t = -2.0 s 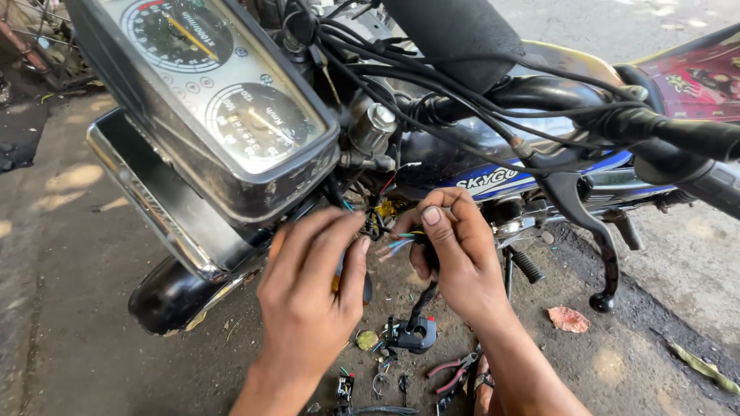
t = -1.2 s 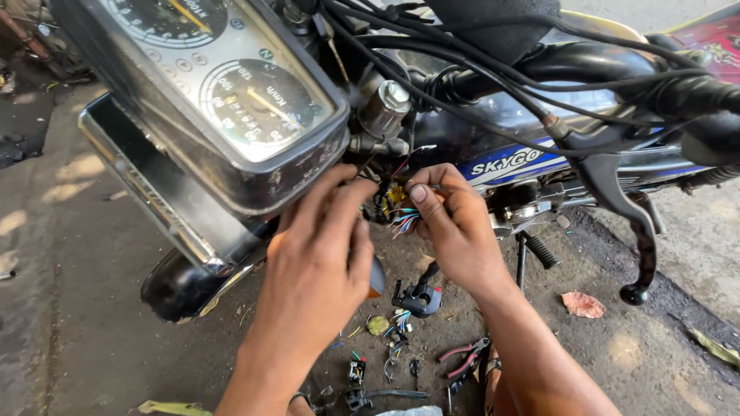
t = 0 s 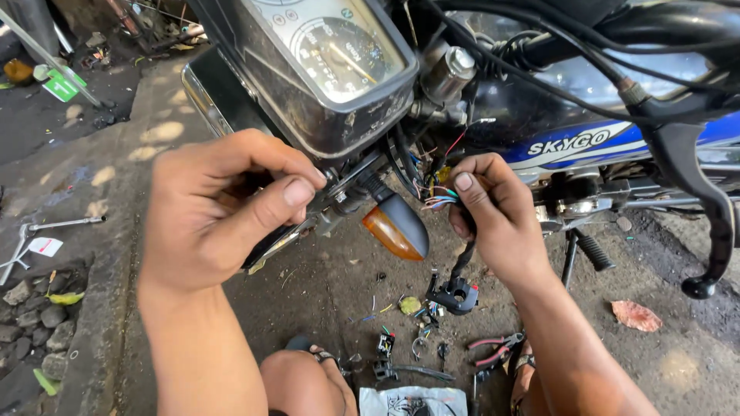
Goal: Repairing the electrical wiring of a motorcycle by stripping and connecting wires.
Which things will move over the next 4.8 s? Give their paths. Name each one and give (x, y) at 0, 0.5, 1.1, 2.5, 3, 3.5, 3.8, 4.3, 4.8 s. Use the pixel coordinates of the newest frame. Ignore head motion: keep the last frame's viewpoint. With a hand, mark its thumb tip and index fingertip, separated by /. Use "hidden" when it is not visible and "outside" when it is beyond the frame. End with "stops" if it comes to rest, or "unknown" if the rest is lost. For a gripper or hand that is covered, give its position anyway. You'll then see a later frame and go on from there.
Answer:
black handlebar switch with cable and coloured wires: (456, 296) (449, 315) (448, 312) hidden (454, 303) (510, 264) (517, 284) (537, 253) (519, 251)
left hand: (308, 189)/(315, 184) (312, 252)/(321, 243) (221, 253)/(246, 223) outside outside (348, 345)/(340, 323) (433, 184)/(430, 166) (425, 155)/(436, 117) (423, 156)/(434, 119)

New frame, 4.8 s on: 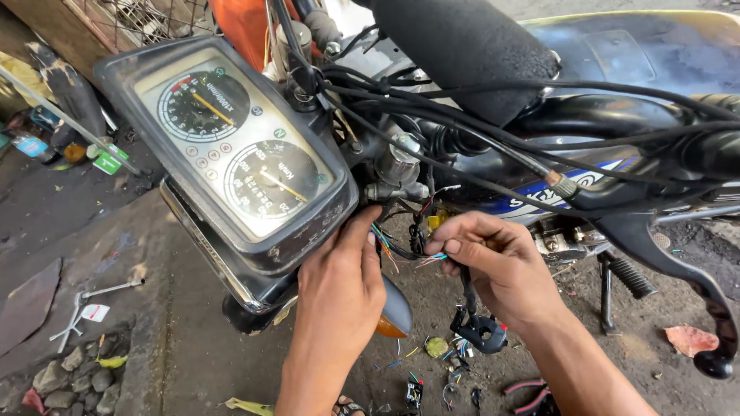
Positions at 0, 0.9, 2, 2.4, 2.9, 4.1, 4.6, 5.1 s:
black handlebar switch with cable and coloured wires: (480, 330) (492, 364) (510, 364) (490, 366) (458, 334) (422, 318) (441, 339) hidden
left hand: (368, 243)/(377, 204) (425, 295)/(423, 284) (384, 258)/(386, 236) (383, 243)/(393, 235) (386, 234)/(386, 212) (378, 246)/(382, 226) (368, 225)/(373, 213) (364, 239)/(369, 223)
right hand: (446, 246)/(438, 234) (442, 281)/(429, 261) (441, 247)/(442, 252) (416, 244)/(416, 250) (414, 231)/(411, 226) (408, 226)/(408, 235) (410, 226)/(411, 237) (416, 229)/(417, 231)

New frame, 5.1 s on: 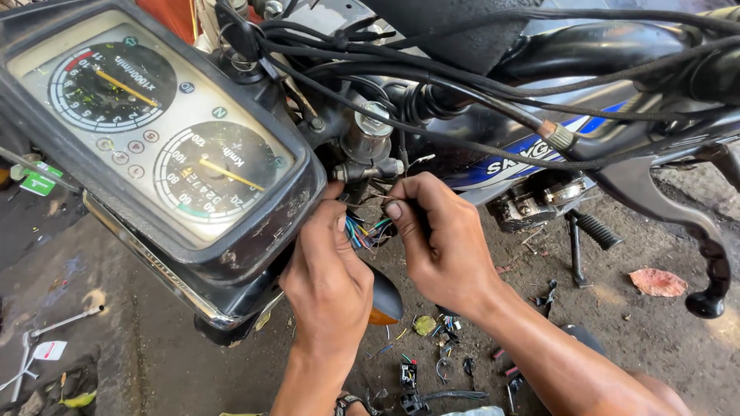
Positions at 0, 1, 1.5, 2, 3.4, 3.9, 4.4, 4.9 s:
black handlebar switch with cable and coloured wires: hidden hidden (438, 316) (428, 321) (425, 313) (413, 317) (412, 307) (402, 327)
left hand: (338, 223)/(340, 205) (355, 216)/(349, 194) (340, 237)/(354, 209) (332, 227)/(352, 205) (340, 228)/(351, 196) (340, 226)/(343, 207) (346, 232)/(348, 215) (346, 237)/(350, 223)
right hand: (394, 205)/(394, 207) (388, 205)/(388, 209) (383, 213)/(381, 215) (393, 207)/(392, 211) (363, 219)/(359, 219) (366, 218)/(364, 222) stops

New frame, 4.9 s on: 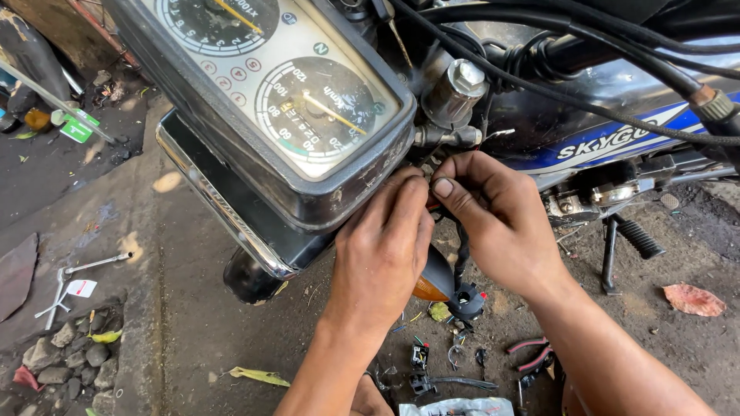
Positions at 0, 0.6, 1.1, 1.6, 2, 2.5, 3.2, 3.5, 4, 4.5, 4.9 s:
black handlebar switch with cable and coloured wires: (466, 300) (473, 285) (467, 299) (475, 286) (473, 291) (473, 295) (473, 296) (477, 298) (484, 291) (484, 296) (484, 285)
right hand: (438, 182)/(439, 193) (439, 197)/(444, 195) (446, 191)/(441, 194) (449, 192)/(439, 188) (441, 186)/(436, 189) (447, 197)/(445, 183) (436, 197)/(430, 181) (440, 194)/(434, 185) (446, 206)/(431, 189) (446, 215)/(440, 202) (452, 199)/(444, 193)

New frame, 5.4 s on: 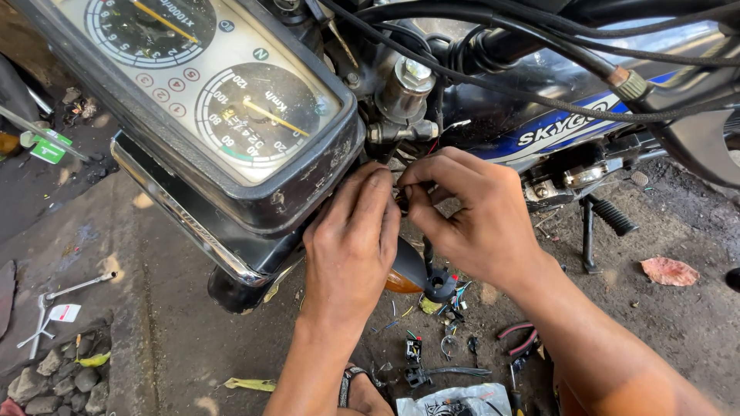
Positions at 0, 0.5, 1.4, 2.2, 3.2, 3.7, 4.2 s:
black handlebar switch with cable and coloured wires: (441, 284) (450, 272) (437, 280) (447, 296) (434, 299) stops
right hand: (419, 193)/(405, 186) (416, 191)/(402, 189) (411, 177)/(393, 168) (407, 197)/(420, 176) (402, 177)/(407, 181) (412, 161)/(414, 177) (406, 199)/(404, 205)

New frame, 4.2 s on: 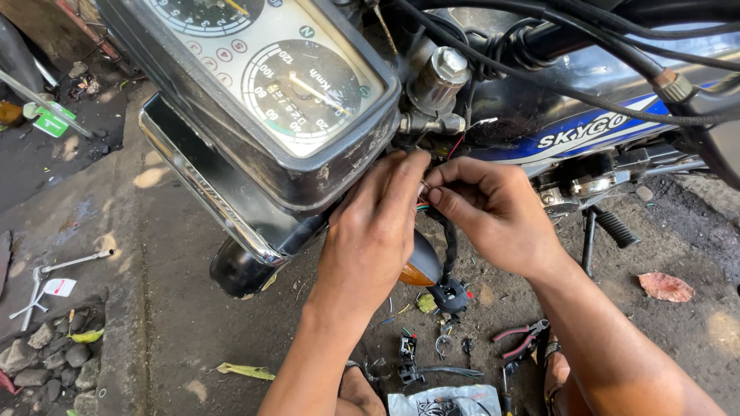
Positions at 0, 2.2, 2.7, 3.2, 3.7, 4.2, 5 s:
black handlebar switch with cable and coloured wires: (450, 296) (445, 321) (447, 261) (413, 297) (419, 362) (455, 291) (486, 326)
red-handled pliers: (521, 337) (526, 329) (524, 325) (522, 319) (522, 183) (485, 143) (500, 148)
left hand: (410, 189)/(425, 154) (422, 204)/(426, 186) (405, 173)/(412, 166) (406, 166)/(413, 151) (402, 179)/(417, 165) (411, 180)/(422, 164) (418, 191)/(420, 166)
right hand: (428, 192)/(426, 197) (508, 340)/(504, 339) unknown

